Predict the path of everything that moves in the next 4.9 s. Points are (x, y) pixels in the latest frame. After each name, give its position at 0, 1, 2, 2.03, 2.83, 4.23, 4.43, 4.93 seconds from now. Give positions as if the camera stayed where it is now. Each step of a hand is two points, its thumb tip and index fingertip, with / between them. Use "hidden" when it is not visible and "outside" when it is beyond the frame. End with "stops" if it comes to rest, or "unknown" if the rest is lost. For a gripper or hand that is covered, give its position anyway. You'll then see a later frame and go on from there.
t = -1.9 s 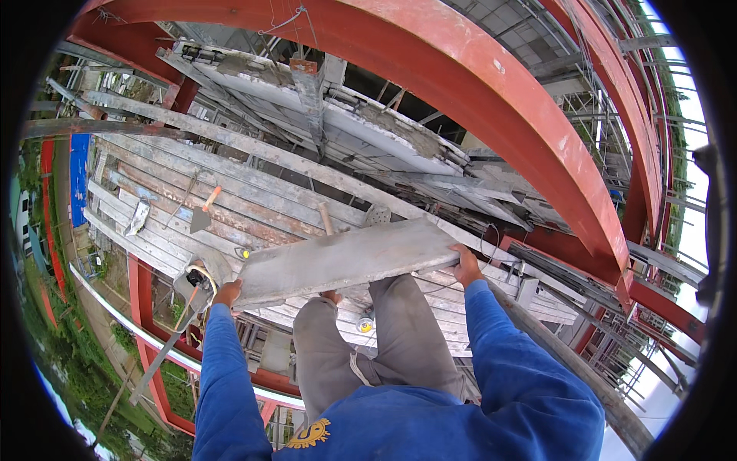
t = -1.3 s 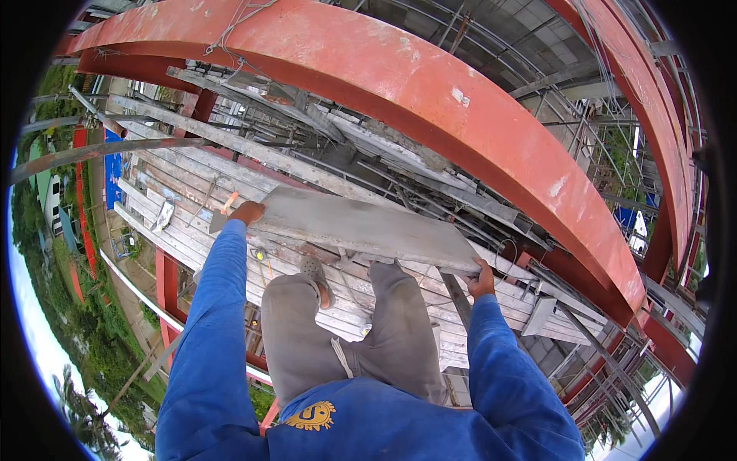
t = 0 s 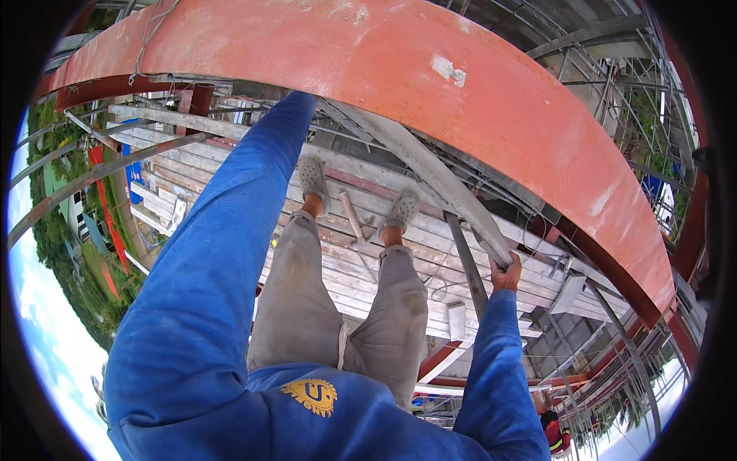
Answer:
gray concrete panel: (409, 150) (409, 147) (398, 127) (397, 125) (401, 125) (423, 133) (399, 115) (374, 94)
left hand: (340, 63)/(317, 58) (407, 140)/(399, 136) (356, 87)/(357, 93) (354, 89)/(356, 95) (259, 60)/(266, 59) (268, 65)/(270, 60) (278, 56)/(275, 48) (282, 33)/(278, 25)
right hand: (514, 250)/(507, 247) (522, 252)/(519, 247) (497, 205)/(491, 203) (496, 204)/(491, 201) (504, 189)/(502, 189) (523, 194)/(514, 182) (525, 199)/(517, 183) (527, 208)/(532, 199)

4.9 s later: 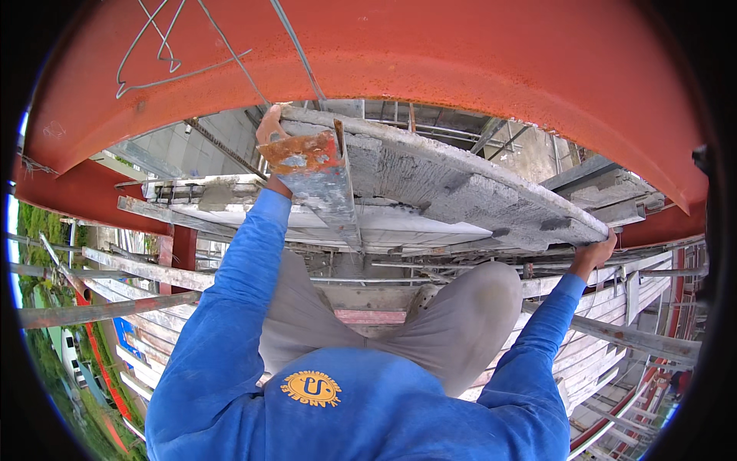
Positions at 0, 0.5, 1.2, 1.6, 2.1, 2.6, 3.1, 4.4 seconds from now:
gray concrete panel: (443, 182) (414, 171) (442, 171) (430, 171) (432, 170) (427, 178) (400, 172) (313, 160)
left hand: (296, 125)/(287, 115) (216, 95)/(232, 89) (244, 91)/(229, 85) (237, 174)/(241, 179) (245, 88)/(260, 84) (245, 86)/(253, 83) (169, 103)/(177, 98) (148, 130)/(155, 125)
right hand: (613, 230)/(610, 221) (598, 221)/(592, 212) (600, 210)/(597, 200) (602, 214)/(600, 204) (605, 209)/(600, 200) (606, 214)/(603, 207) (572, 186)/(565, 179) (526, 163)/(524, 149)

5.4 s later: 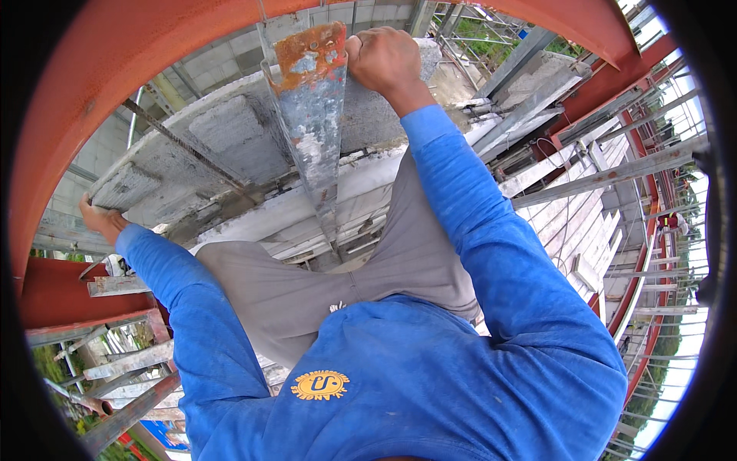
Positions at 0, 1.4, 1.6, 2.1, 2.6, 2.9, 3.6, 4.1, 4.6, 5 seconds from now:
gray concrete panel: (251, 133) (216, 145) (223, 137) (217, 144) (209, 137) (198, 147) (237, 130) (213, 142) (231, 139) (231, 136)
left hand: (88, 187)/(92, 183) (77, 189)/(82, 181) (79, 189)/(84, 181) (86, 178)/(93, 172) (96, 177)/(106, 171) (97, 180)/(105, 173) (129, 231)/(136, 229) (82, 201)/(103, 177) (83, 189)/(90, 179) (83, 186)/(91, 175)
right hand: (358, 41)/(369, 49) (357, 60)/(364, 45) (355, 47)/(364, 48) (372, 50)/(382, 47) (379, 39)/(390, 47) (368, 38)/(377, 50) (371, 45)/(383, 49) (363, 56)/(373, 56) (354, 38)/(363, 44) (364, 35)/(372, 41)

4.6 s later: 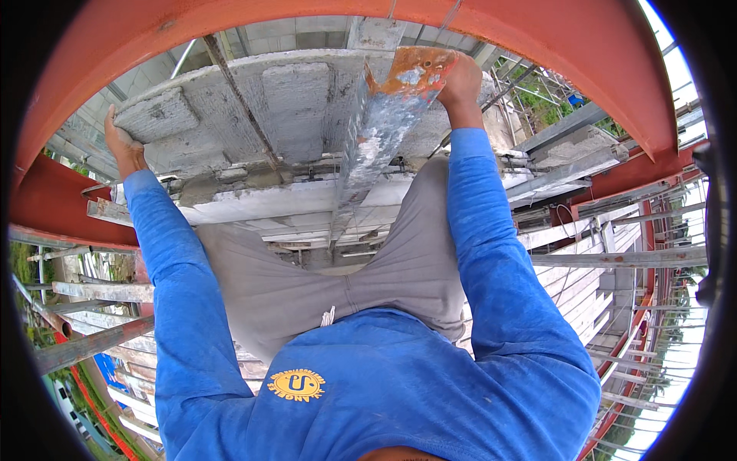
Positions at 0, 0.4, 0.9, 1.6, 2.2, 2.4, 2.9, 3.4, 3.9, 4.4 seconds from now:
gray concrete panel: (282, 109) (284, 106) (288, 106) (289, 104) (308, 104) (289, 113) (285, 111) (363, 89) (383, 95) (382, 91)
left hand: (112, 108)/(123, 101) (113, 105)/(126, 97) (115, 110)/(124, 102) (115, 122)/(122, 117) (112, 123)/(120, 118) (113, 123)/(121, 116) (111, 119)/(119, 114) (106, 116)/(114, 109) (129, 79)/(139, 73) (143, 84)/(154, 78)
right hand: (431, 54)/(436, 62) (441, 54)/(445, 62) (451, 54)/(451, 58) (444, 53)/(444, 55) (504, 102)/(482, 102) (494, 109)/(470, 114) (496, 114)/(473, 120) (494, 81)/(472, 74) (515, 94)/(504, 83) (521, 88)/(510, 78)

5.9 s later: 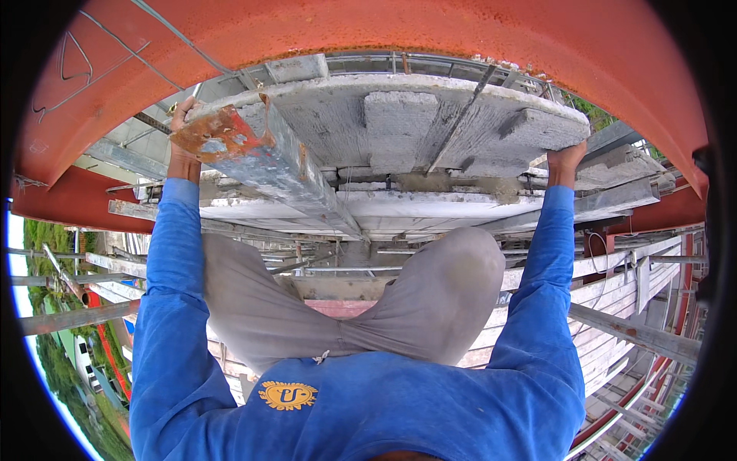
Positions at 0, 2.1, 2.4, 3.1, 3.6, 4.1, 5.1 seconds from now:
gray concrete panel: (386, 121) (413, 127) (411, 122) (423, 117) (439, 120) (439, 125) (444, 129)
left hand: (189, 98)/(195, 109) (189, 94)/(175, 86) (193, 94)/(187, 91) (232, 95)/(224, 88) (242, 89)/(236, 91) (238, 84)/(235, 92) (246, 119)/(278, 127)
right hand: (580, 127)/(572, 111) (589, 129)/(573, 115) (583, 120)/(568, 109) (581, 119)/(571, 108) (591, 116)/(581, 105) stops

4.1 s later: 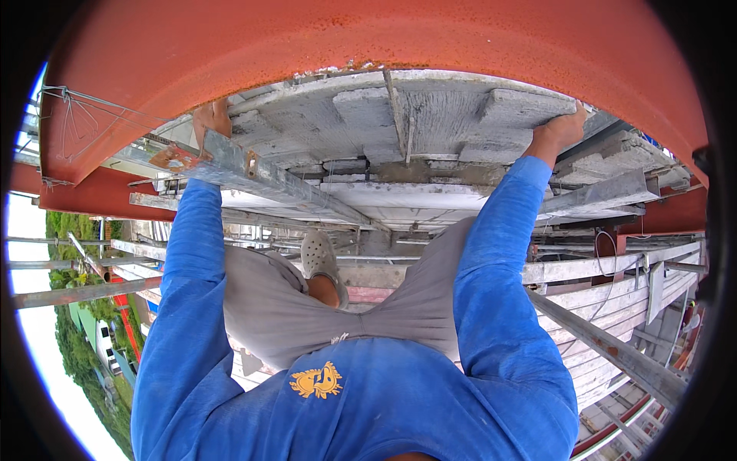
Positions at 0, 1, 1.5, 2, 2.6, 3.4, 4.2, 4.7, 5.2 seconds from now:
gray concrete panel: (391, 118) (397, 121) (403, 115) (405, 107) (417, 110) (443, 116) (459, 122) stops
left hand: (222, 96)/(223, 101) (226, 126)/(261, 128) (229, 101)/(252, 103) (236, 98)/(252, 109) (256, 92)/(277, 100) (288, 89)/(303, 95) (291, 92)/(306, 104) (290, 90)/(307, 113) (280, 93)/(285, 103)
right hand: (580, 102)/(570, 91) (578, 98)/(565, 88) (575, 95)/(564, 85) (571, 89)/(563, 78) (603, 85)/(594, 75) (620, 119)/(613, 107) (619, 135)/(608, 126) (586, 108)/(579, 119) (587, 113)/(583, 117)

